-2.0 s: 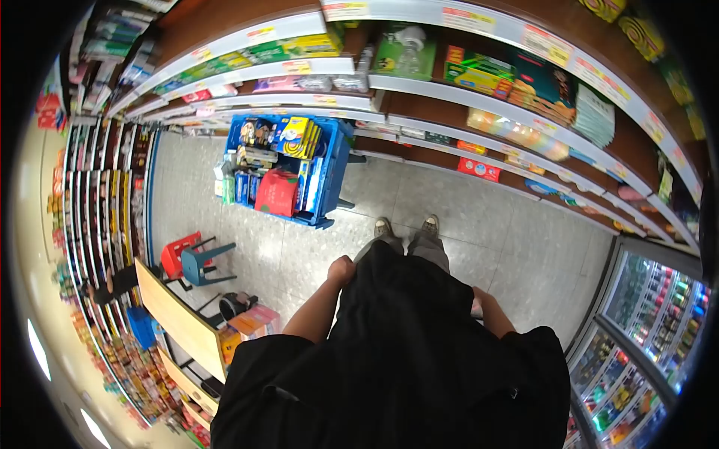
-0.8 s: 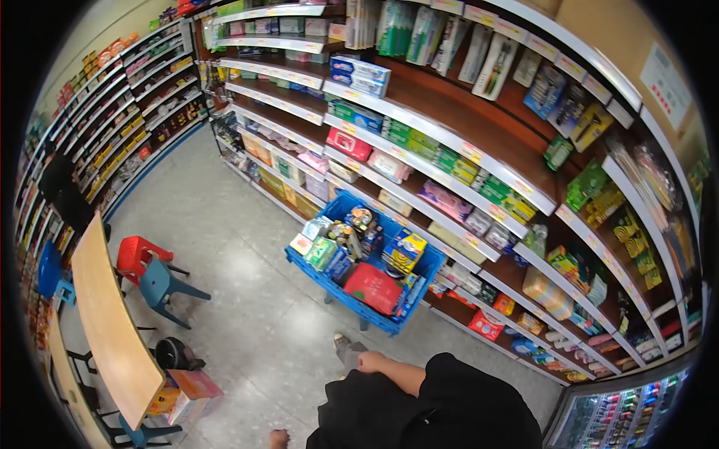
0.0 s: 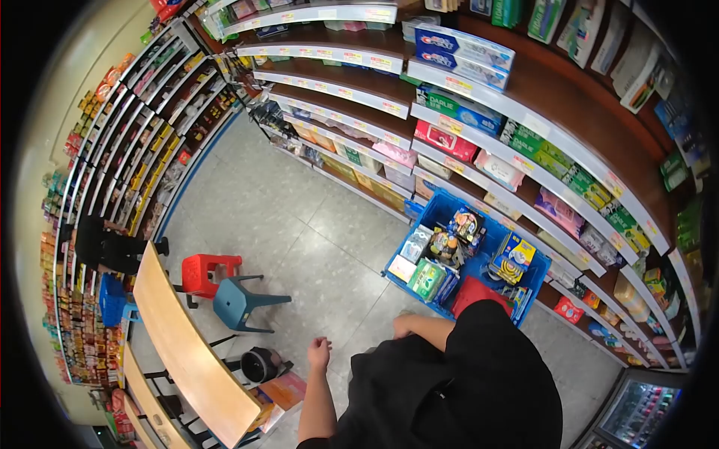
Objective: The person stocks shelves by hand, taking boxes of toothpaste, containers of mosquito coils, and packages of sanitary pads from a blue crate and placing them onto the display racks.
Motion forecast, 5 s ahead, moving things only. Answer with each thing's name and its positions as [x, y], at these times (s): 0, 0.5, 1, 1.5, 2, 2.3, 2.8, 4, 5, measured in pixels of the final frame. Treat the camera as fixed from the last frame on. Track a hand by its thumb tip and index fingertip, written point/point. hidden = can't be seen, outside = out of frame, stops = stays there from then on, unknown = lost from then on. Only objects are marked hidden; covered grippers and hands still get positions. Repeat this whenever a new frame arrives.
large green sanitary pad pack: [427, 280] [427, 280] [427, 280] [427, 280] [427, 280] [427, 280] [427, 280] [429, 276] [381, 83]
left hand: [327, 339]/[328, 339] [294, 350]/[292, 348] [231, 224]/[239, 222] [172, 100]/[174, 96] [212, 68]/[217, 59] [183, 76]/[184, 72] [287, 142]/[302, 141] [324, 195]/[325, 196] [375, 74]/[379, 71]
right hand: [397, 342]/[402, 332] [363, 305]/[375, 302] [329, 283]/[336, 282] [344, 234]/[348, 236] [363, 249]/[369, 254] [349, 249]/[353, 255] [331, 257]/[334, 264] [417, 279]/[440, 288] [378, 194]/[394, 195]

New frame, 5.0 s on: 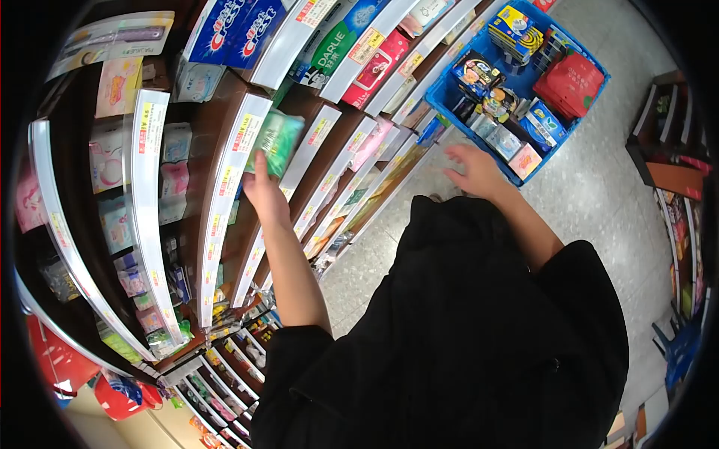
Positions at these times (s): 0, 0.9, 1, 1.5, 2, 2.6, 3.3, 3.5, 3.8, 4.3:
large green sanitary pad pack: [275, 143] [288, 118] stops
blue sanitary pad pack with leaf logo: [543, 123] [534, 121] [534, 122] [400, 197] [252, 188] [264, 174] stops
blue-purple sanitary pad pack: hidden hidden hidden [539, 122] [539, 122] [539, 122] [535, 114] [535, 106] [450, 145] [284, 248]
left hand: [259, 152]/[253, 147] [304, 199]/[299, 188] [319, 199]/[319, 190] [406, 207]/[394, 179] [243, 200]/[239, 193] [268, 194]/[260, 186] [286, 204]/[265, 195] [285, 206]/[261, 197] [335, 214]/[334, 210] [278, 255]/[276, 245]
right hand: [446, 173]/[449, 152] [542, 141]/[552, 126] [542, 137]/[551, 122] [424, 214]/[411, 174] [459, 179]/[461, 162] [529, 146]/[531, 144] [536, 133]/[550, 108] [531, 122]/[553, 99] [462, 167]/[464, 127] [327, 251]/[316, 218]

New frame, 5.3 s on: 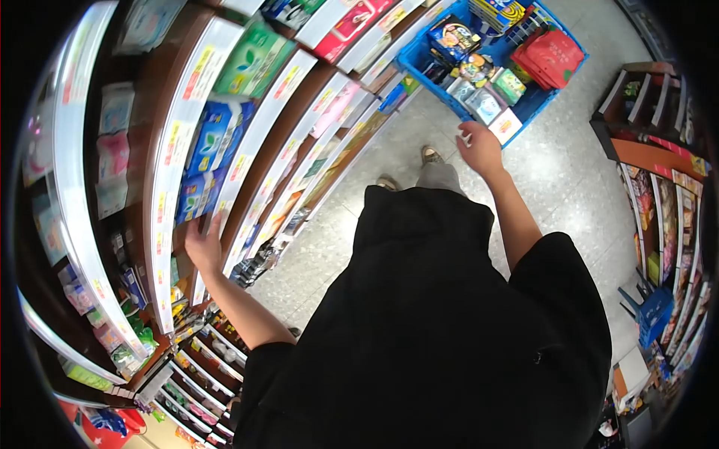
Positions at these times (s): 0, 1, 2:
small light green sanitary pad pack: [508, 85] [505, 82] [286, 252]
left hand: [219, 215]/[203, 212] [220, 213]/[204, 211] [283, 257]/[274, 241]
right hand: [460, 139]/[461, 129] [509, 92]/[518, 80] [303, 265]/[268, 255]

